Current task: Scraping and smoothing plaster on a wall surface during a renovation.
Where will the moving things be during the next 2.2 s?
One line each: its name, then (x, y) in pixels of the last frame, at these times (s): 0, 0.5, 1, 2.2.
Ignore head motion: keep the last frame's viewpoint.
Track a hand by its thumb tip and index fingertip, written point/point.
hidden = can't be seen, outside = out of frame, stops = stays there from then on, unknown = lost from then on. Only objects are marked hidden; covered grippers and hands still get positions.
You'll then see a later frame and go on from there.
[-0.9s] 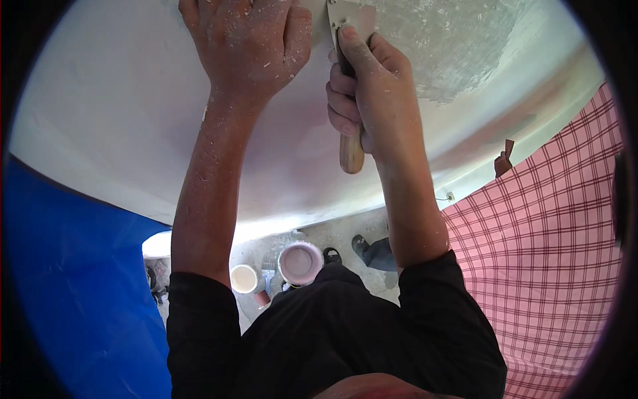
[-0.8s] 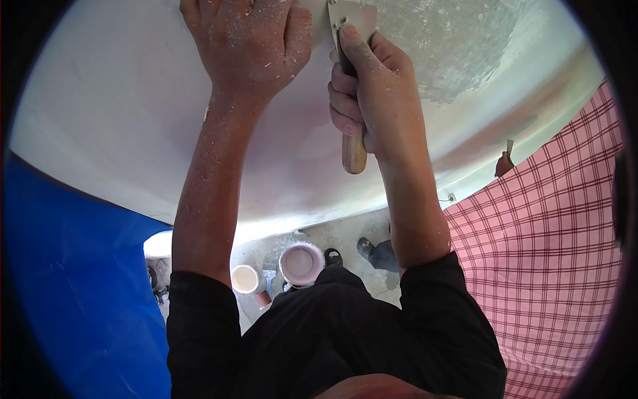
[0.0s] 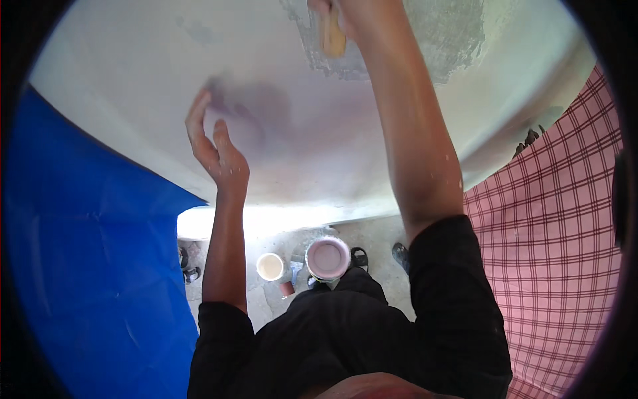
metal putty knife with wooden handle: (333, 25) (377, 158) (399, 142) (433, 83)
left hand: (218, 121)/(212, 95) (320, 155)/(332, 138) (307, 116)/(318, 127) (328, 149)/(288, 144)
right hand: outside (375, 140)/(368, 164) (398, 135)/(391, 150) (429, 87)/(433, 82)

